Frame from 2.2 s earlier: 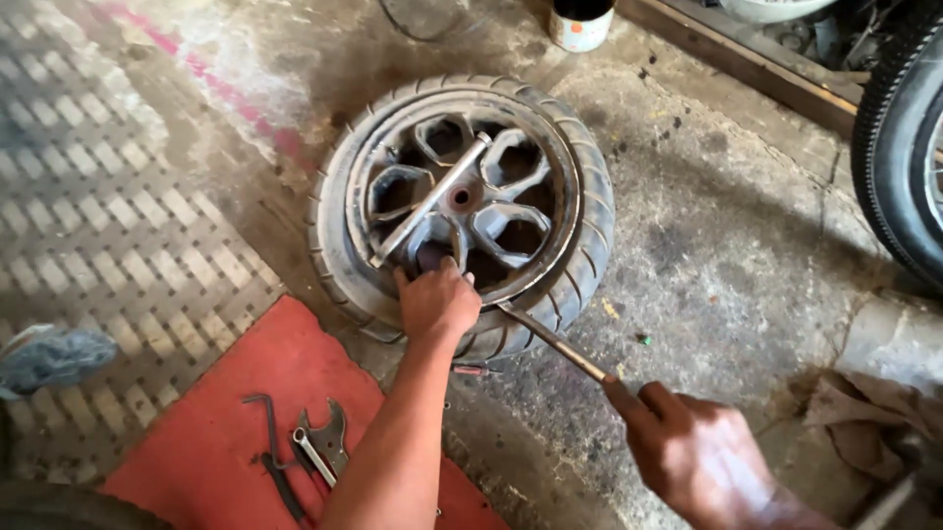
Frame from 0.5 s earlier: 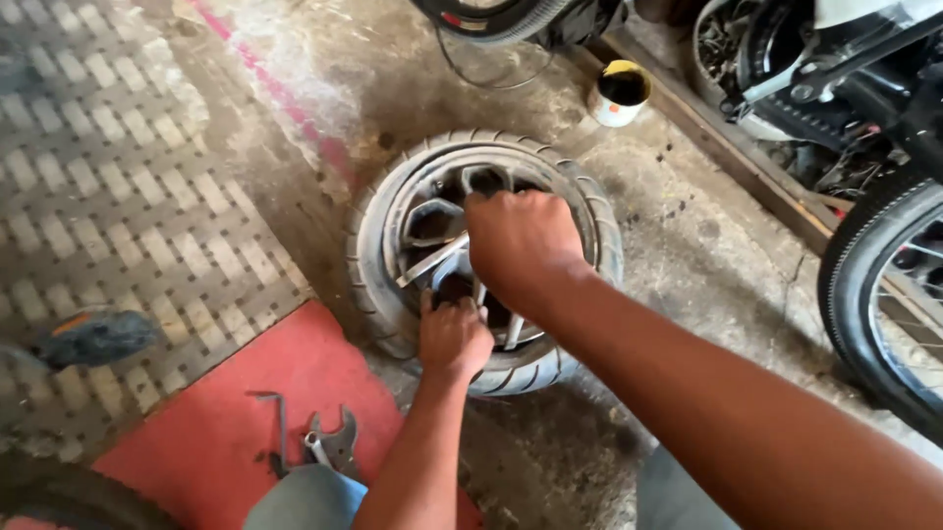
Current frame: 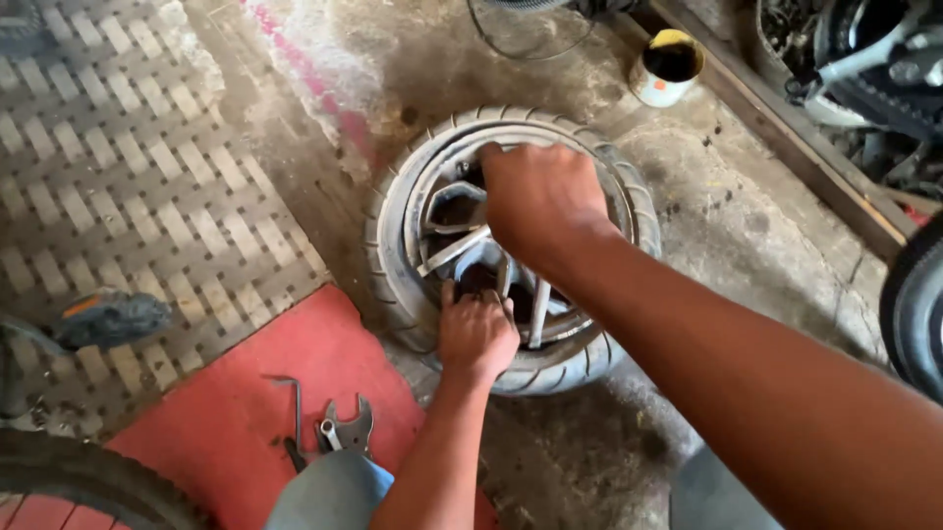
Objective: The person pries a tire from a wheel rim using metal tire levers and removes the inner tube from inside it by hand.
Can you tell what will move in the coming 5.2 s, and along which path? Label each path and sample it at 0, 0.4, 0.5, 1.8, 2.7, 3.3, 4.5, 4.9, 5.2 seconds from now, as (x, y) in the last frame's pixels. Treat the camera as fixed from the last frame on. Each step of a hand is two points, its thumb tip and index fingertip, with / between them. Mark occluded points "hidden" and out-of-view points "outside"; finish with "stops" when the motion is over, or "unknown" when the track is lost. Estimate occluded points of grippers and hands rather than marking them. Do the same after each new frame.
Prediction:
scooter wheel with tire: (511, 246) (512, 250) (516, 259) (515, 239) (521, 235) (535, 240) (535, 247) (543, 247) (547, 246)
long metal tire lever: (541, 302) (527, 271) (529, 274) (507, 257) (586, 253) (608, 294) (607, 321) (652, 392) (693, 425)
left hand: (512, 302)/(502, 312) (505, 305)/(499, 316) (508, 308)/(505, 317) (513, 286)/(487, 274) (502, 281)/(476, 259) (496, 276)/(481, 256) (485, 276)/(478, 260) (493, 275)/(482, 261) (510, 282)/(495, 262)
right hand: (507, 187)/(499, 175) (473, 161)/(470, 152) (467, 157)/(462, 143) (434, 117)/(434, 120) (578, 191)/(586, 189) (627, 245)/(650, 262) (638, 285)/(649, 273) (706, 435)/(706, 422) (744, 474)/(729, 439)

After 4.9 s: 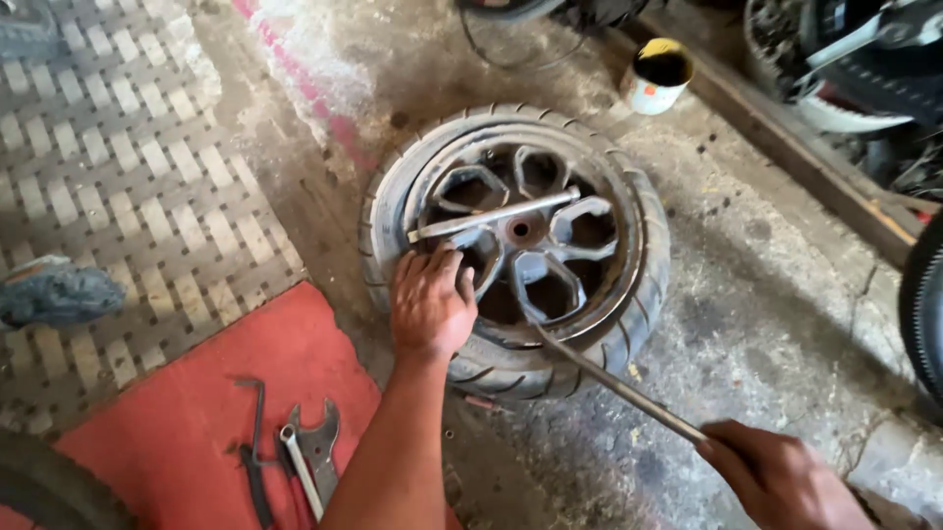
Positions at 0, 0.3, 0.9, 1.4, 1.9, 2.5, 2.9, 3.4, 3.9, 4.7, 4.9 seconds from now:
scooter wheel with tire: (519, 241) (524, 241) (522, 227) (507, 239) (510, 246) (504, 227) (504, 212) (503, 230) (517, 229) (524, 233) (532, 224)
long metal tire lever: (641, 400) (674, 424) (635, 421) (553, 293) (520, 237) (503, 239) (549, 230) (606, 285) (611, 268) (700, 392) (713, 377)
left hand: (468, 269)/(458, 255) (487, 277)/(472, 258) (493, 283)/(479, 267) (501, 280)/(481, 281) (502, 289)/(483, 287) (486, 284)/(478, 253) (485, 277)/(475, 252) (477, 279)/(472, 266) (478, 274)/(475, 265) (502, 272)/(488, 273) (557, 313)/(523, 293)
right hand: (698, 445)/(700, 433) (729, 477)/(715, 441) (683, 479)/(657, 433) (518, 185)/(522, 182) (467, 144)/(468, 132) (432, 116)/(426, 111) (500, 125)/(510, 120) (636, 239)/(635, 221) (617, 201)/(641, 222) (773, 440)/(778, 419) (783, 436)/(790, 413)

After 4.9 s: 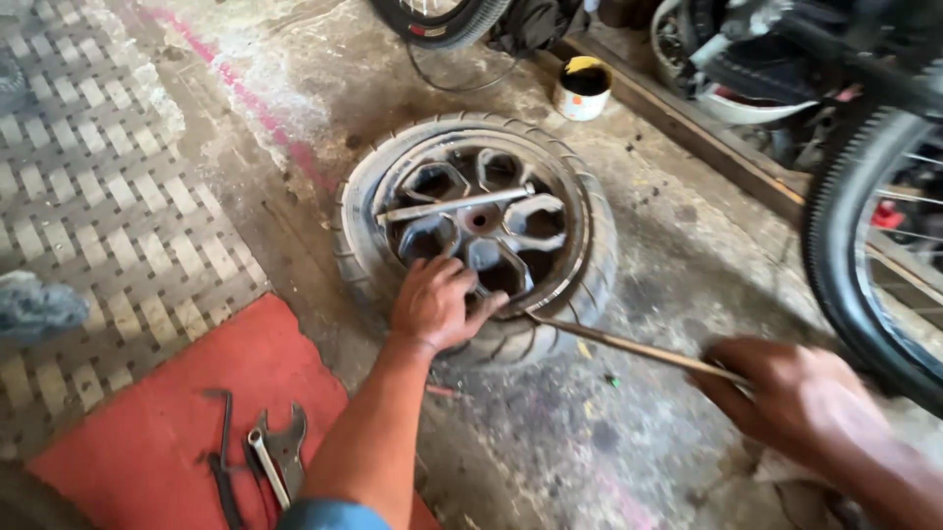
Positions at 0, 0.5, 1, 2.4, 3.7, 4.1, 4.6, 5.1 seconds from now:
scooter wheel with tire: (477, 231) (467, 264) (446, 242) (410, 217) (416, 178) (427, 187) (424, 189) (423, 195)
long metal tire lever: (648, 352) (619, 371) (560, 368) (441, 259) (566, 287) (592, 314) (608, 313) (628, 312)
metal tire lever: (455, 205) (455, 205) (455, 205) (455, 205) (455, 205) (455, 205) (455, 205) (485, 223)
left hand: (507, 309)/(475, 295) (445, 384)/(462, 322) (442, 286)/(429, 273) (442, 284)/(433, 265) (425, 278)/(395, 240) (421, 279)/(394, 243) (425, 280)/(399, 249) (428, 285)/(410, 274)
right hand: (708, 394)/(715, 375) (663, 394)/(669, 389) (606, 401)/(588, 371) (371, 152)/(374, 155) (583, 223)/(590, 222) (642, 320)/(647, 317) (579, 259)/(588, 239) (532, 252)/(536, 247)

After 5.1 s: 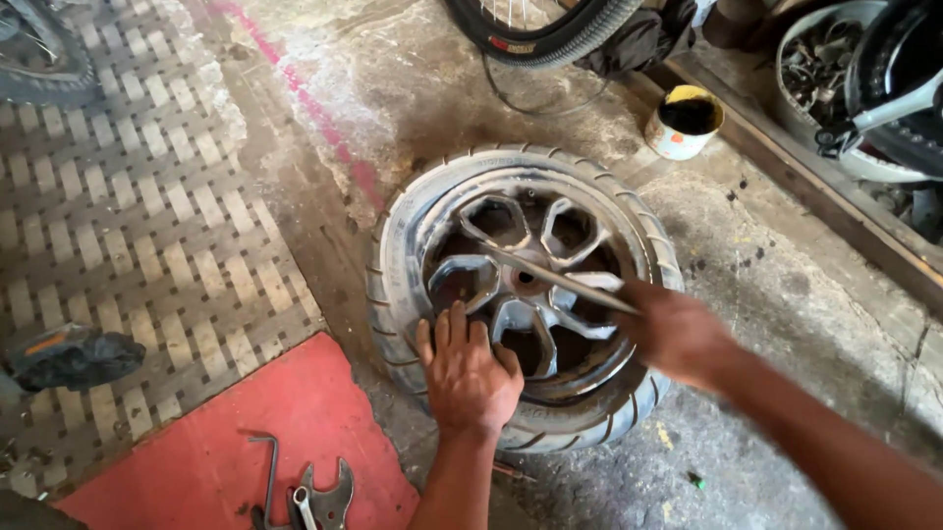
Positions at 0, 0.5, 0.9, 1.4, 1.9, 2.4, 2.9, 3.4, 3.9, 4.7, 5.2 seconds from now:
scooter wheel with tire: (525, 287) (550, 295) (555, 291) (529, 292) (526, 281) (546, 297) (575, 356) (600, 398) (600, 398) (620, 385) (506, 300)
long metal tire lever: (760, 444) (853, 513) stops
metal tire lever: (567, 283) (730, 407) (709, 426) (653, 354) (612, 301) (661, 314) (813, 413) (902, 416) (887, 471) (860, 436) (669, 517)
left hand: (496, 347)/(477, 330) (509, 349)/(479, 327) (513, 352)/(480, 341) (514, 352)/(487, 337) (512, 346)/(482, 350) (515, 352)/(482, 345) (547, 364)/(498, 326) (537, 510)/(540, 462) outside/(635, 500) (584, 497)/(593, 445) (447, 368)/(372, 330)
right hand: (616, 319)/(619, 309) (834, 421)/(815, 392) (810, 482)/(727, 425) (405, 325)/(398, 316) (561, 220)/(562, 200) (695, 306)/(696, 295) (800, 425)/(818, 418) (846, 433)/(845, 406) (791, 475)/(784, 467) (848, 461)/(816, 449) (677, 495)/(653, 459)

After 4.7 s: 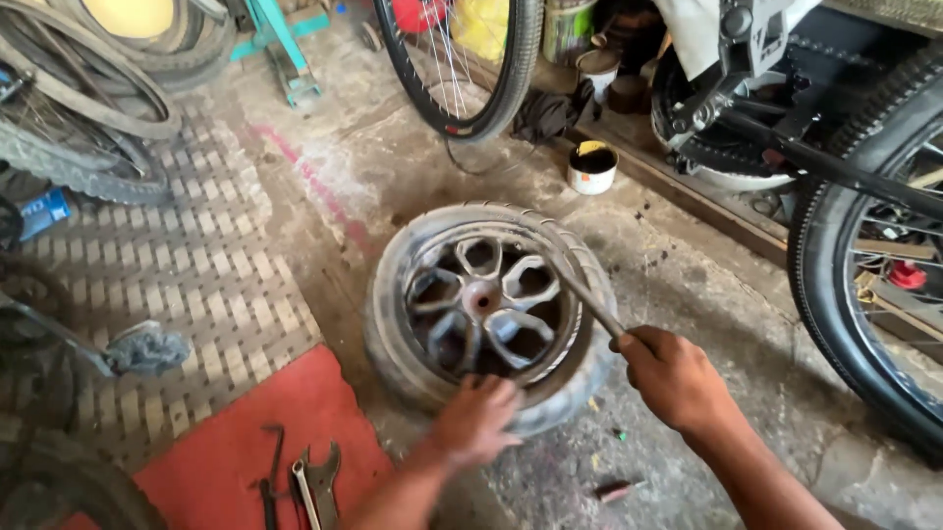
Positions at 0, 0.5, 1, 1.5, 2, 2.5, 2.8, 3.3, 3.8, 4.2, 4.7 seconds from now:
scooter wheel with tire: (486, 314) (433, 287) (419, 283) (388, 283) (366, 273) (382, 274) (390, 279) (393, 283) (389, 273) (377, 272) (408, 284)
metal tire lever: (589, 302) (509, 378) (484, 386) (416, 312) (411, 314) (506, 324) (544, 336) (556, 330) (508, 315) (473, 305) (478, 320)
left hand: (511, 443)/(514, 398) (407, 353)/(349, 323) (384, 344)/(319, 343) (386, 349)/(323, 353) (380, 340)/(313, 332) (374, 338)/(312, 333) (370, 339)/(306, 332) (374, 342)/(304, 338) (373, 334)/(311, 332) (372, 337)/(313, 335) (362, 314)/(309, 283)
right hand: (622, 340)/(624, 349) (532, 384)/(524, 371) (513, 407)/(489, 384) (380, 265)/(383, 259) (339, 255)/(351, 245) (496, 263)/(510, 259) (571, 322)/(568, 317) (613, 334)/(602, 323) (336, 296)/(331, 279) (400, 258)/(419, 226) (438, 269)/(467, 235)

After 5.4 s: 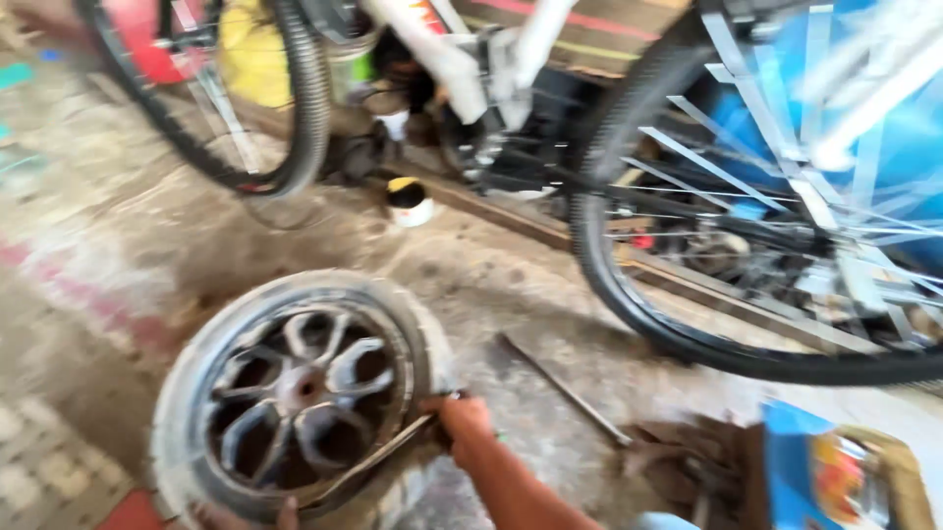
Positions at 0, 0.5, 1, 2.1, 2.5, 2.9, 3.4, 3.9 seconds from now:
scooter wheel with tire: (305, 397) (310, 416) (325, 408) (319, 428) (317, 414) stops
metal tire lever: (386, 449) (387, 479) (469, 433) (382, 426) (354, 424) (408, 380) (549, 389) (551, 416)
left hand: (316, 467)/(253, 465) (318, 478)/(271, 499) (342, 501)/(259, 496) (395, 463)/(347, 448) (376, 466)/(338, 462) (374, 462)/(337, 461) (423, 495)/(367, 459) outside/(365, 475)
right hand: (424, 403)/(432, 405) (429, 465)/(430, 442) (492, 438)/(500, 428) (290, 427)/(301, 424) (245, 384)/(254, 367) (384, 335)/(398, 327) (582, 392)/(597, 405) (446, 519)/(380, 450)

